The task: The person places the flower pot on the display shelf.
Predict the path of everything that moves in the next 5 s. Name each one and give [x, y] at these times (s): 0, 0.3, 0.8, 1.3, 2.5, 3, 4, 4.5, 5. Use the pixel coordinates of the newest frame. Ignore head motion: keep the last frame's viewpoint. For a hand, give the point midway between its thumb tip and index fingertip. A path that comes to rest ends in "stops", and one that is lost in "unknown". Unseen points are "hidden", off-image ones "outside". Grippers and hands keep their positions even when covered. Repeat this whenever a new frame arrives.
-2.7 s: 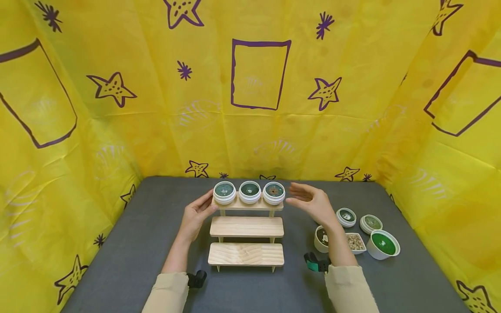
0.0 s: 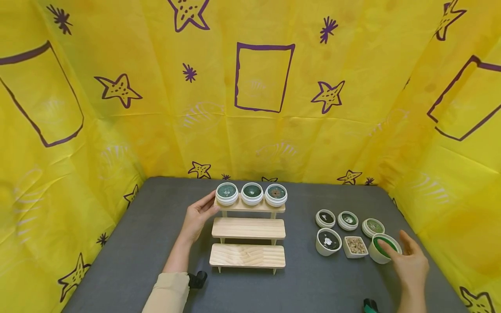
round white pot with bright green filling: [384, 249] [384, 249] [384, 248] [384, 249] [392, 236] [373, 223] [327, 201] [293, 202] [261, 210]
right hand: [392, 237] [394, 241] [389, 248] [390, 249] [400, 236] [380, 223] [334, 201] [298, 202] [262, 211]

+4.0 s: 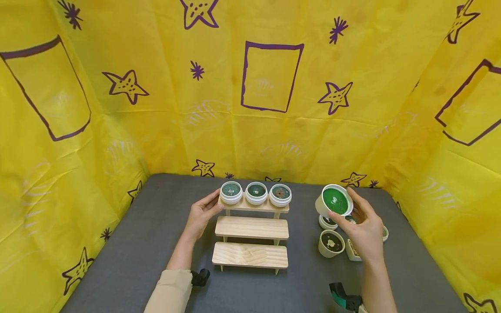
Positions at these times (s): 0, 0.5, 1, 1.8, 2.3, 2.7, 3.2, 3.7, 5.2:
round white pot with bright green filling: [334, 203] [301, 203] [267, 210] [237, 223] [232, 222] stops
right hand: [339, 203] [303, 203] [267, 211] [234, 220] [229, 220] [229, 219] [228, 218] [228, 219] [266, 212]

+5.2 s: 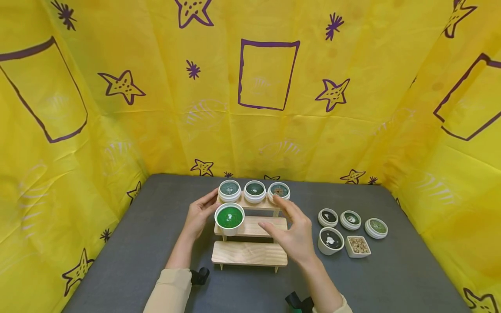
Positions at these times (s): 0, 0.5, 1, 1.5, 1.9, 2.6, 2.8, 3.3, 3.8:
right hand: [264, 211] [300, 199] [332, 199] [356, 210] [360, 221] [359, 241] [360, 245] [359, 250] [359, 251]

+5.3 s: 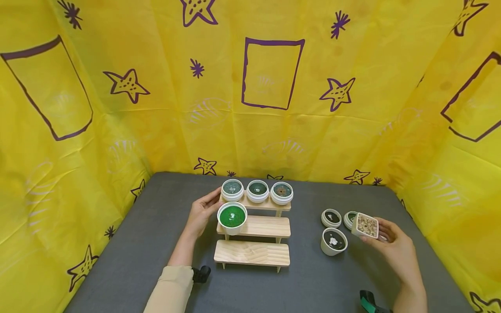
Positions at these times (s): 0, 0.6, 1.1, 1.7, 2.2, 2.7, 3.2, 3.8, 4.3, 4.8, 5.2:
square white pot with pebbles: [365, 226] [339, 220] [304, 223] [276, 223] [261, 222] [259, 221] stops
right hand: [369, 230] [340, 223] [303, 226] [274, 226] [259, 225] [258, 224] [255, 224] [255, 223] [257, 224] [275, 224] [293, 223]

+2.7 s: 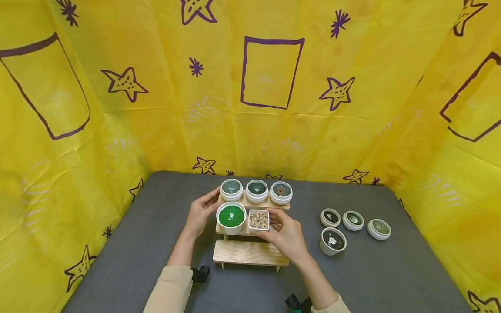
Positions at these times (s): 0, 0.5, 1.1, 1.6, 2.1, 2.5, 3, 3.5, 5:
right hand: [257, 224] [254, 223] [254, 223] [256, 224] [274, 224] [292, 223] [309, 222] [321, 226] [332, 240]

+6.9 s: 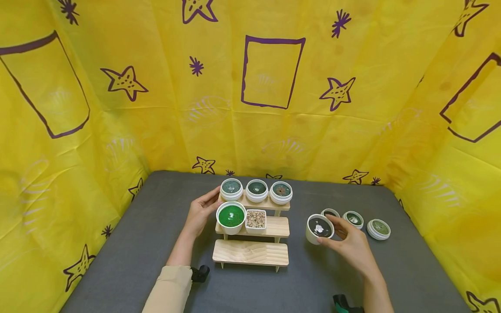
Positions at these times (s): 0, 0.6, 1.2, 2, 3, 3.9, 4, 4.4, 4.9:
tall round white pot with black filling: [319, 229] [308, 225] [292, 224] [283, 221] stops
right hand: [320, 229] [309, 226] [293, 226] [283, 221] [283, 221] [299, 222] [302, 221] [316, 219] [344, 219]

